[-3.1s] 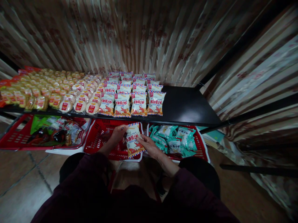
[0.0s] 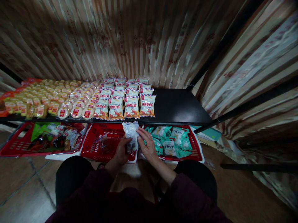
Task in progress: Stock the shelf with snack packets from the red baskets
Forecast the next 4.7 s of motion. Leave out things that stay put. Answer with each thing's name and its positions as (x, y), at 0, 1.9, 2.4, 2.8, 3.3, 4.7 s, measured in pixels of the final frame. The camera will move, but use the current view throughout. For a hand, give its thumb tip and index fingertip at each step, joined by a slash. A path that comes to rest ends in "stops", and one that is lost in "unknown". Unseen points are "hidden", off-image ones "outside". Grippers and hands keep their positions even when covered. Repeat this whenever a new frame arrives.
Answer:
white and orange shrimp snack packet: (132, 136) (132, 134) (133, 133) (132, 128) (133, 113) (132, 109)
right hand: (139, 137)/(136, 131) (131, 143)/(133, 131) (137, 137)/(137, 129) (139, 132)/(138, 124) (138, 119)/(141, 110) (134, 116)/(140, 106)

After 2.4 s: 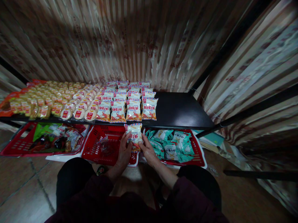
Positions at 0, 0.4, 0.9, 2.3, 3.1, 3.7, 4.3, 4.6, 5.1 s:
white and orange shrimp snack packet: (135, 136) (134, 131) (135, 116) (134, 112) stops
left hand: (131, 143)/(131, 133) (131, 138)/(132, 128) (132, 123)/(134, 114) (132, 118)/(133, 109) (135, 120)/(137, 111) (135, 118)/(136, 109) (137, 121)/(137, 110) (138, 121)/(138, 110) (138, 118)/(138, 108)
right hand: (139, 141)/(138, 132) (141, 135)/(140, 127) (140, 122)/(144, 113) (136, 119)/(142, 109) (150, 111)/(155, 103) (148, 112)/(151, 104) stops

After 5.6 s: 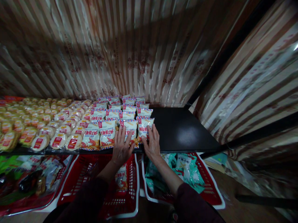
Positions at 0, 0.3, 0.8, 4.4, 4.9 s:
white and orange shrimp snack packet: (121, 179) (121, 179) (121, 179) hidden (117, 170)

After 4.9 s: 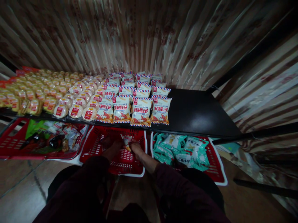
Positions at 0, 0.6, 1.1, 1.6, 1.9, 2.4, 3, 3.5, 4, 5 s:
white and orange shrimp snack packet: (127, 143) (133, 148) (137, 151) (138, 149) (139, 149) (146, 145) (150, 133) (152, 129) (157, 130) (170, 130)
right hand: (129, 144)/(129, 140) (133, 139)/(133, 139) (137, 143)/(139, 141) (140, 142)/(141, 139) (144, 140)/(143, 137) (155, 135)/(150, 137) (163, 132)/(159, 126) (165, 130)/(164, 123) (167, 131)/(165, 127) (186, 144)/(179, 125)

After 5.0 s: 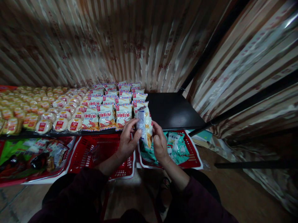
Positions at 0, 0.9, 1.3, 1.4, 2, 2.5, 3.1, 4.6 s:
white and orange shrimp snack packet: (144, 127) (144, 127) (144, 126) (145, 126) (142, 126) (141, 127) (141, 132) (144, 117)
left hand: (139, 131)/(138, 120) (140, 133)/(142, 123) (139, 133)/(140, 122) (139, 134)/(140, 122) (142, 134)/(140, 123) (145, 135)/(140, 127) (140, 135)/(139, 129) (140, 136)/(140, 121)
right hand: (155, 135)/(151, 122) (147, 134)/(144, 125) (151, 133)/(145, 125) (152, 133)/(145, 124) (149, 134)/(148, 122) (145, 135)/(148, 121) (148, 132)/(148, 127) (149, 120)/(150, 116)

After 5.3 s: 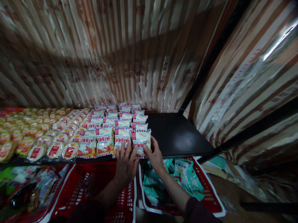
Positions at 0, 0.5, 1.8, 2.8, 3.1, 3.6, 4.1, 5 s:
white and orange shrimp snack packet: (142, 142) (141, 141) (140, 137) (142, 138) (141, 138) (142, 137) (141, 136) (142, 138)
left hand: (137, 159)/(137, 146) (137, 155)/(137, 142) (138, 152)/(137, 139) (139, 152)/(138, 138) (139, 150)/(139, 138) (141, 148)/(140, 137) (140, 148)/(139, 136) (142, 150)/(142, 138)
right hand: (145, 145)/(149, 137) (142, 142)/(148, 135) (143, 139)/(148, 130) (143, 136)/(150, 129) (142, 135)/(147, 127) (143, 134)/(145, 128) (140, 135)/(144, 126) (152, 122)/(152, 118)

